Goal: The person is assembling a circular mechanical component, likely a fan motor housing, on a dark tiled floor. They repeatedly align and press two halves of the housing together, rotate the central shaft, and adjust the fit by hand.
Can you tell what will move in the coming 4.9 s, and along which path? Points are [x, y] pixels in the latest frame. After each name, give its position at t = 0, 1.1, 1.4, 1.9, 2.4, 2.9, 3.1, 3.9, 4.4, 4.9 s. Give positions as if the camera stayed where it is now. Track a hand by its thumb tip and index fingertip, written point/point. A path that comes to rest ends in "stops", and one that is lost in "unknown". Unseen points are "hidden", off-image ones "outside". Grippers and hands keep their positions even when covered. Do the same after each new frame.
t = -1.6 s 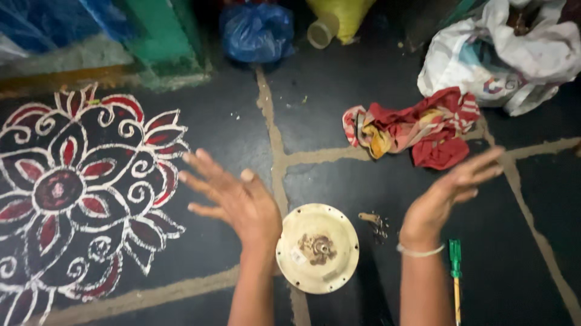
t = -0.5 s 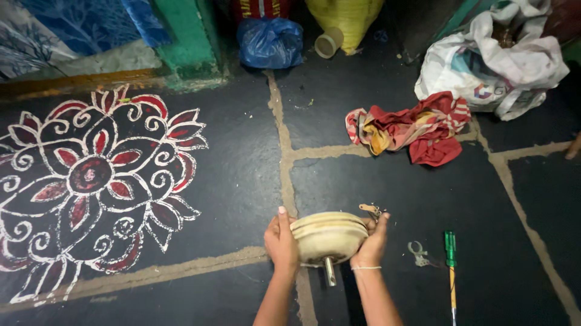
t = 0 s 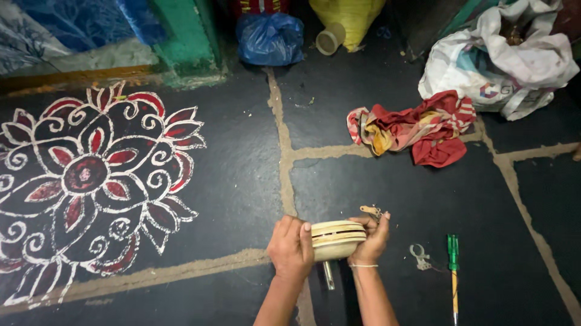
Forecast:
cream round fan motor housing: [331, 241] [314, 239] [314, 222] [313, 237] [321, 237] [343, 230] [346, 228] [344, 239] [347, 234] [346, 240]
left hand: [305, 223]/[304, 229] [278, 192]/[257, 178] [281, 186]/[251, 170] [278, 223]/[276, 231] [315, 242]/[300, 223] [347, 241]/[336, 215] [355, 235]/[338, 211] [346, 248]/[324, 224] [365, 246]/[334, 225] [355, 266]/[328, 230]
right hand: [389, 217]/[355, 220] [370, 181]/[401, 163] [357, 187]/[395, 178] [334, 216]/[337, 203] [357, 208]/[348, 203] [380, 197]/[349, 211] [382, 193]/[350, 210] [378, 196]/[356, 206] [372, 196]/[354, 216] [385, 191]/[361, 212]

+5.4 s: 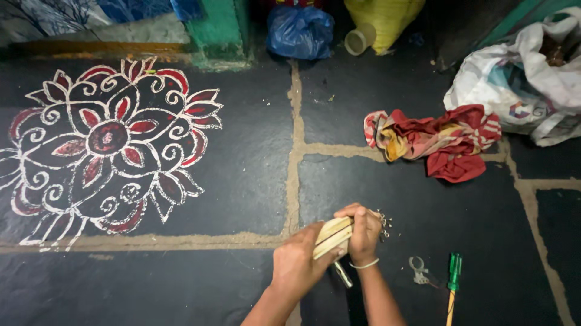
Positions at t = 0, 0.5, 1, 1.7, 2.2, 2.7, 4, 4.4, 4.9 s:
cream round fan motor housing: [331, 241] [344, 227] [337, 228] [331, 229] [348, 215] [345, 225] [311, 202] [313, 205] [331, 213]
left hand: [341, 252]/[322, 222] [352, 232]/[338, 208] [332, 248]/[315, 218] [336, 244]/[315, 214] [359, 220]/[340, 196] [340, 248]/[322, 215] [302, 182]/[296, 169] [306, 188]/[298, 174] [324, 197]/[315, 201]
right hand: [365, 208]/[343, 216] [375, 190]/[353, 209] [390, 187]/[363, 202] [357, 194]/[344, 199] [373, 177]/[353, 197] [389, 180]/[360, 197] [337, 154]/[328, 168] [342, 159]/[330, 171] [360, 180]/[345, 192]

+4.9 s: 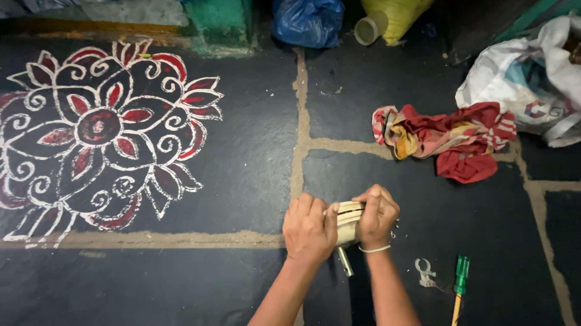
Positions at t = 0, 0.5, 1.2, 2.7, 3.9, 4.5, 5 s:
cream round fan motor housing: [342, 223] [341, 215] [323, 239] [324, 235] [346, 218] [331, 229] [326, 249]
left hand: [336, 206]/[326, 210] [333, 185]/[325, 196] [299, 188]/[293, 205] [306, 187]/[285, 174] [332, 238]/[335, 211] [295, 213]/[291, 196] [302, 213]/[294, 218]
right hand: [375, 189]/[357, 200] [373, 174]/[359, 191] [333, 187]/[337, 206] [352, 194]/[379, 182] [401, 206]/[378, 205] [376, 219]/[363, 208] [370, 220]/[352, 229]

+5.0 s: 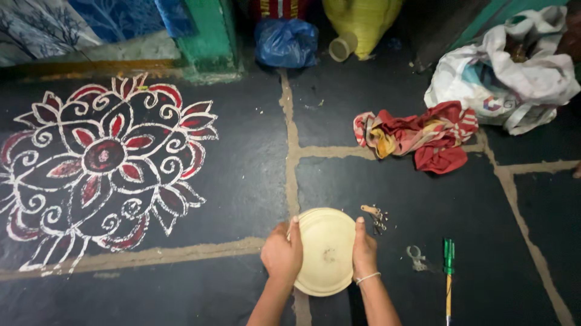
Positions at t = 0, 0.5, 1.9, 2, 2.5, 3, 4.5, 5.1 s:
cream round fan motor housing: [322, 252] [313, 237] [316, 242] stops
left hand: [296, 219]/[289, 225] [247, 221]/[272, 236] [285, 221]/[286, 211] [285, 222]/[285, 212] [278, 207]/[278, 220] [275, 213]/[277, 227] [297, 202]/[275, 188] [290, 222]/[288, 223]
right hand: [361, 219]/[346, 230] [370, 213]/[349, 221] [348, 220]/[340, 216] [347, 220]/[341, 216] [345, 208]/[340, 223] [345, 210]/[341, 224] [339, 204]/[366, 193] [347, 230]/[348, 229]

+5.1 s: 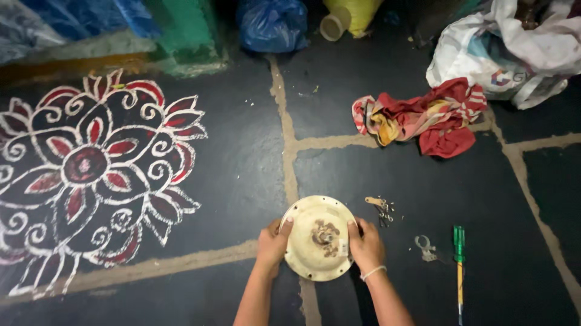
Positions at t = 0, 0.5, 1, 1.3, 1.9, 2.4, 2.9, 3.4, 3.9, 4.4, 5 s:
cream round fan motor housing: [320, 238] [329, 222] [346, 219] [343, 212] [349, 209] [355, 212] [338, 210] [353, 189] [343, 208] [352, 192] [349, 196]
left hand: [291, 218]/[289, 219] [323, 234]/[313, 212] [345, 235]/[343, 204] [344, 224]/[340, 188] [353, 221]/[350, 186] [351, 233]/[348, 190] [341, 221]/[336, 188] [359, 200]/[355, 171] [339, 224]/[331, 187] [361, 201]/[355, 173] [339, 212]/[329, 181]
right hand: [350, 221]/[351, 220] [368, 209]/[355, 207] [382, 179]/[364, 192] [380, 171]/[363, 184] [387, 171]/[356, 191] [409, 176]/[375, 192] [378, 184]/[354, 190] [389, 158]/[361, 178] [398, 169]/[363, 183] [391, 162]/[360, 180] [405, 158]/[371, 175]

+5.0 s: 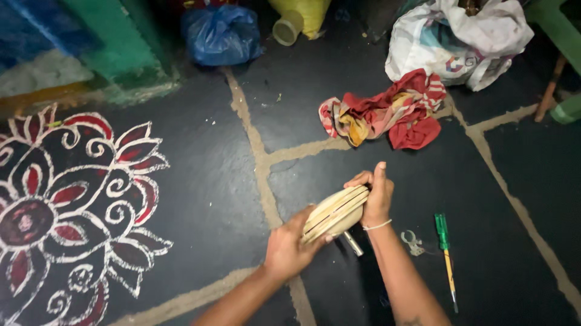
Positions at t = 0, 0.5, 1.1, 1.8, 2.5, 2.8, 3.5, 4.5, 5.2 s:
cream round fan motor housing: [335, 215] [327, 219] [331, 215] [324, 221] [326, 205] [324, 214] [324, 220] stops
left hand: [328, 235]/[312, 203] [331, 229]/[324, 202] [335, 228]/[325, 199] [330, 237]/[320, 204] [335, 213]/[318, 202] [324, 232]/[310, 203] [332, 234]/[323, 205] [317, 241]/[302, 204] [344, 234]/[319, 211]
right hand: [385, 166]/[353, 187] [362, 177]/[340, 197] [364, 170]/[346, 193] [357, 184]/[339, 197] [357, 166]/[346, 187] [370, 171]/[352, 189] [362, 187]/[343, 200] [375, 175]/[351, 192] [358, 189]/[345, 202]

